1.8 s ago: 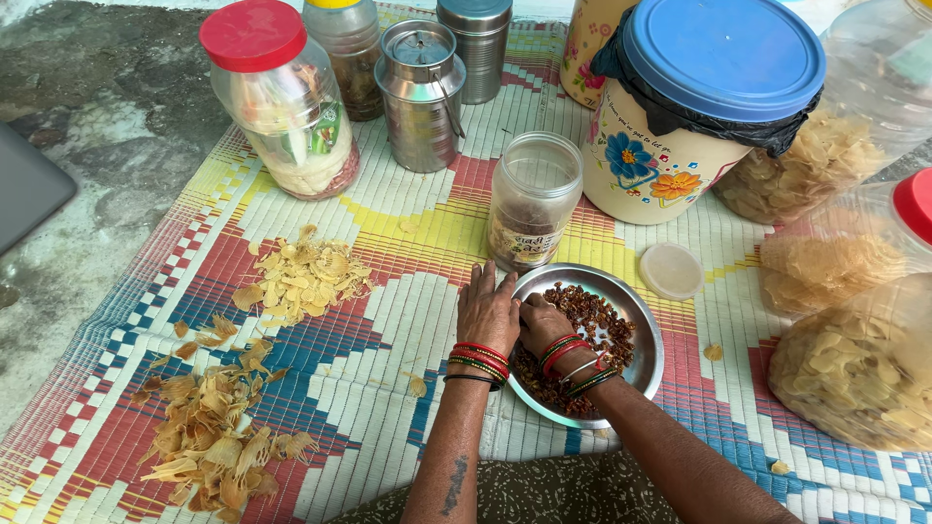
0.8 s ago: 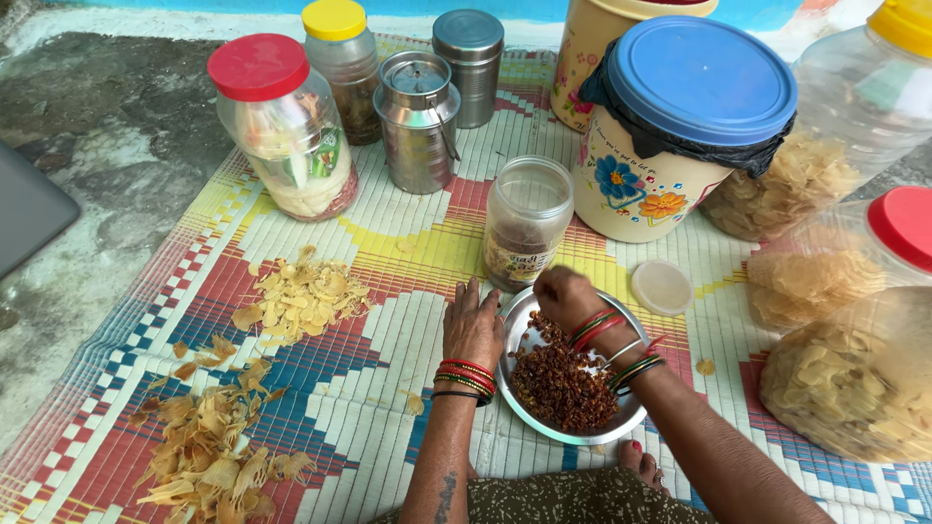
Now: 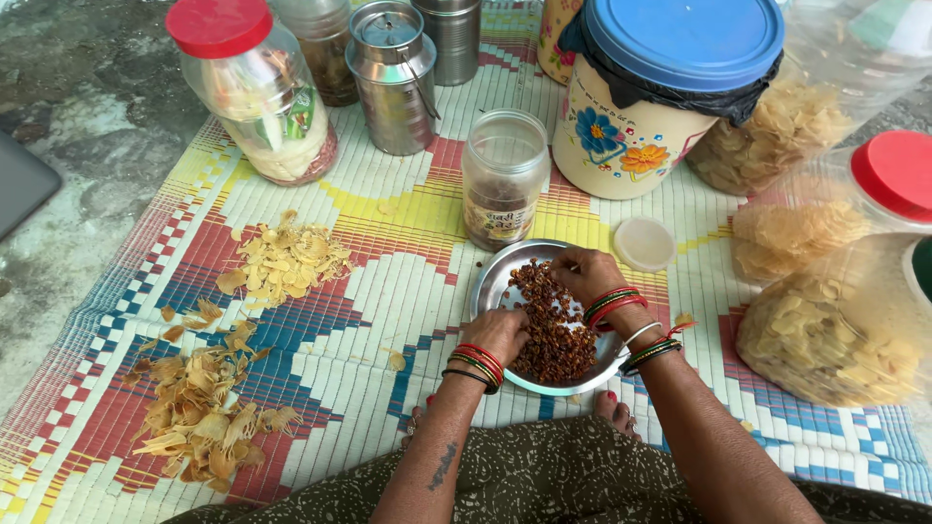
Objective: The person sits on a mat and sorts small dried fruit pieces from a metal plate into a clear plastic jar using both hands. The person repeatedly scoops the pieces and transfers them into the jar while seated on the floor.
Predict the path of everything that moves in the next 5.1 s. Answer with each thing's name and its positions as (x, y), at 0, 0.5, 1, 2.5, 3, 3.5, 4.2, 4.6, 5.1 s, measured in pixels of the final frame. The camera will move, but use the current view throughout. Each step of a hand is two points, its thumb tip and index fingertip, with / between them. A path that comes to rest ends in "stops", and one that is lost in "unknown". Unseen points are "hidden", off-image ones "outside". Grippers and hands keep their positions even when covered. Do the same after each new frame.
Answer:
small brown dried fruit pieces: (550, 327) (550, 327) (550, 327) (522, 181) (560, 328) (560, 328) (534, 265) (527, 142) (513, 162)
left hand: (526, 339)/(525, 328) (504, 305)/(512, 289) (514, 313)/(521, 303) (526, 185)/(524, 176) (535, 335)/(535, 293) (537, 321)/(542, 296) (546, 272)/(544, 260) (539, 154)/(537, 135) (514, 168)/(516, 154)
right hand: (554, 274)/(555, 269) (564, 279)/(562, 274) (562, 286)/(559, 279) (561, 233)/(564, 190) (558, 252)/(559, 218) (556, 256)/(558, 227) (563, 253)/(564, 225) (562, 218)/(565, 183) (566, 238)/(568, 208)

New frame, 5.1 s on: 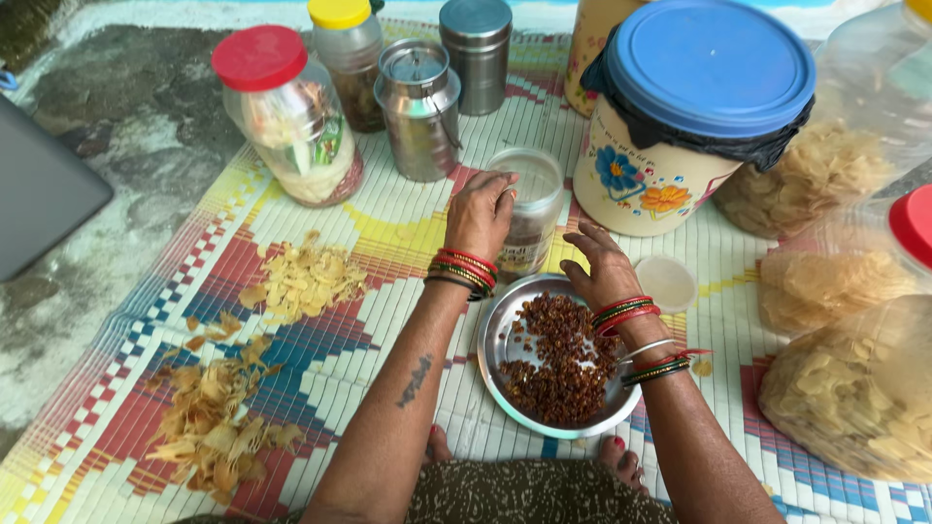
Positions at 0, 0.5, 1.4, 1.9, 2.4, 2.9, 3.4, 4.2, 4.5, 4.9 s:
small brown dried fruit pieces: (510, 189) (558, 356) (523, 341) (528, 219) (531, 174) (523, 176) (560, 357) (535, 299) (532, 304) (539, 237)
left hand: (510, 195)/(513, 181) (514, 367)/(520, 347) (517, 359)/(527, 351) (533, 231)/(536, 218) (532, 183)/(537, 169) (527, 186)/(529, 169) (526, 315)/(525, 301) (537, 317)/(540, 311) (536, 321)/(538, 313) (544, 245)/(547, 237)
right hand: (564, 266)/(568, 236) (555, 282)/(557, 255) (554, 283)/(555, 256) (558, 266)/(561, 233) (558, 267)/(562, 236) (564, 267)/(568, 238) (563, 275)/(562, 250) (562, 281)/(560, 260) (562, 277)/(562, 254) (562, 260)/(572, 217)

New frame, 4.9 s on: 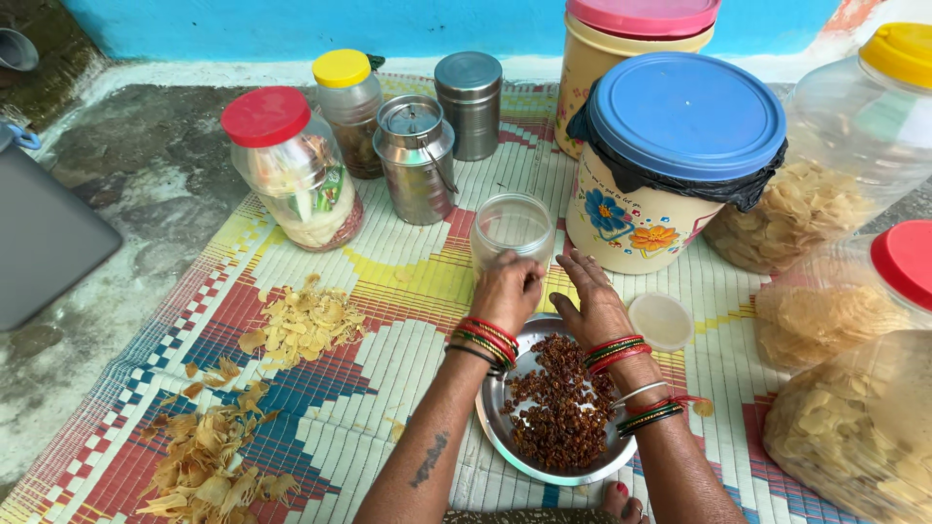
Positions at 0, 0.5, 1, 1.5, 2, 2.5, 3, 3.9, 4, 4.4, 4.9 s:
small brown dried fruit pieces: (530, 277) (520, 217) (554, 405) (538, 349) (526, 358) (531, 341) (499, 220) (515, 358) (512, 360) (529, 352) (517, 369)
left hand: (536, 284)/(538, 276) (521, 227)/(526, 215) (514, 302)/(512, 280) (500, 382)/(498, 336) (499, 371)/(494, 327) (502, 359)/(496, 314) (499, 356)/(493, 308) (483, 348)/(486, 304) (484, 348)/(486, 305) (495, 353)/(494, 307) (498, 354)/(498, 307)
right hand: (554, 299)/(563, 256) (547, 292)/(556, 250) (556, 303)/(554, 279) (545, 370)/(547, 331) (533, 374)/(529, 357) (534, 349)/(535, 340) (520, 219)/(520, 211) (517, 362)/(519, 352) (517, 370)/(519, 358) (541, 357)/(537, 353) (525, 392)/(516, 360)

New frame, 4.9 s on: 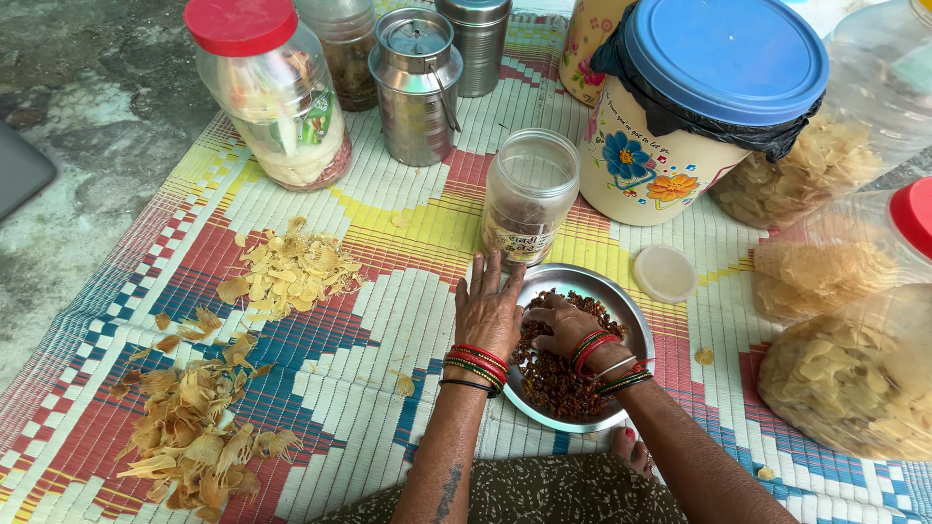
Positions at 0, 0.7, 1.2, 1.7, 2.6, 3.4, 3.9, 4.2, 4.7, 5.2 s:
small brown dried fruit pieces: (539, 326) (564, 285) (580, 158) (566, 371) (566, 371) (576, 332) (558, 345) (571, 329) (570, 167) (567, 363)
right hand: (537, 349)/(526, 318) (554, 294)/(550, 283) (565, 164)/(566, 155) (568, 326)/(557, 322) (546, 377)/(544, 314) (569, 336)/(565, 326) (551, 350)/(543, 341) (569, 332)/(563, 326) (569, 172)/(563, 162) (569, 233)/(564, 227)

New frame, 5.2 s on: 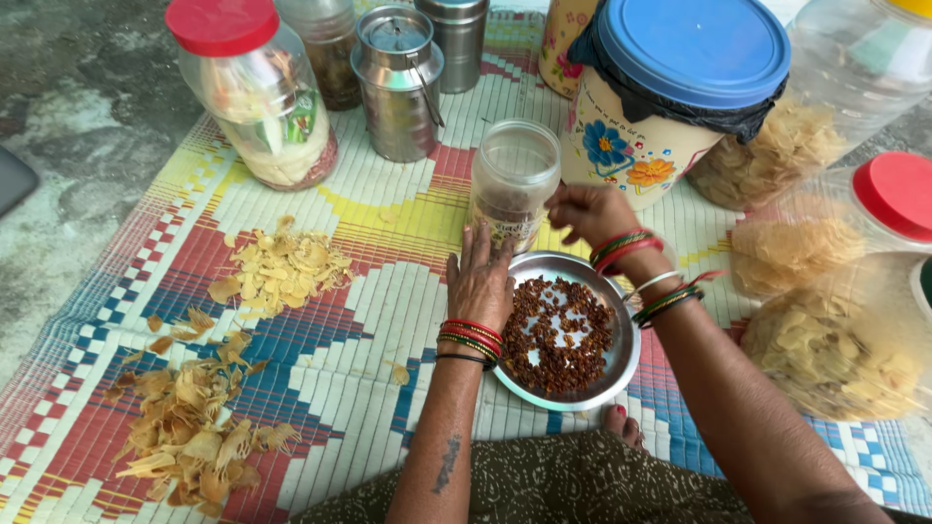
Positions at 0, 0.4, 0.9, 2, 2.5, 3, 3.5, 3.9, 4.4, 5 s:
small brown dried fruit pieces: (556, 338) (524, 331) (519, 333) (556, 138) (560, 339) (560, 313) (534, 330) (530, 330) (553, 277) (560, 133)
right hand: (555, 213)/(549, 207) (517, 357)/(510, 325) (516, 348)/(504, 334) (554, 142)/(548, 132) (563, 193)/(558, 188) (555, 333)/(551, 309) (524, 363)/(526, 319) (527, 347)/(525, 330) (548, 291)/(544, 276) (550, 137)/(549, 131)

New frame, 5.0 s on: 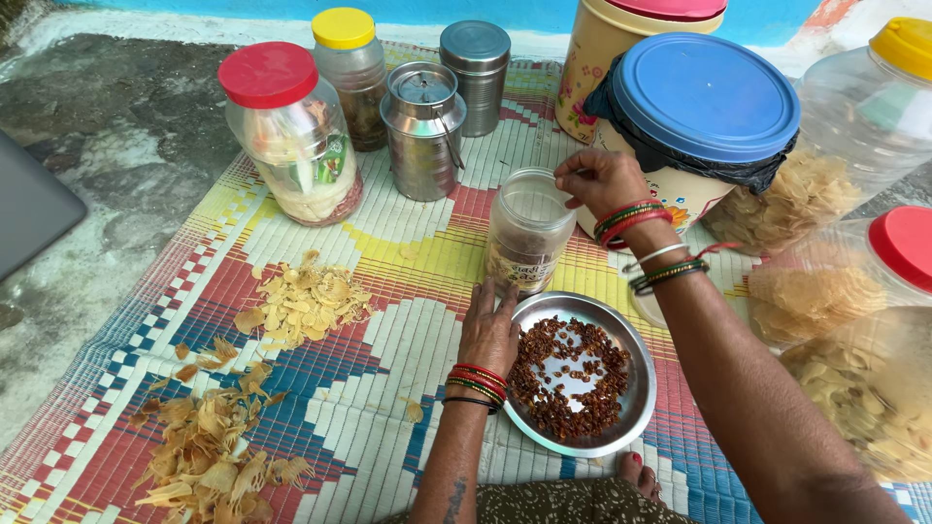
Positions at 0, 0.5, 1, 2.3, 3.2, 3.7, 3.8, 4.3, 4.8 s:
small brown dried fruit pieces: (571, 178) (568, 365) (568, 365) (539, 345) (554, 180) (582, 371) stops
left hand: (518, 329)/(515, 286) (516, 361)/(526, 343) (522, 364)/(532, 330) (540, 370)/(548, 362) (557, 189)/(561, 166) (540, 327)/(541, 314) (542, 347)/(536, 326) (552, 354)/(553, 329) (546, 350)/(546, 334)
right hand: (560, 182)/(559, 176) (580, 307)/(580, 302) (583, 303)/(582, 300) (585, 303)/(584, 305) (587, 279)/(592, 244) (586, 287)/(587, 260) (585, 291)/(586, 263) (577, 291)/(579, 267) (579, 295)/(579, 270)

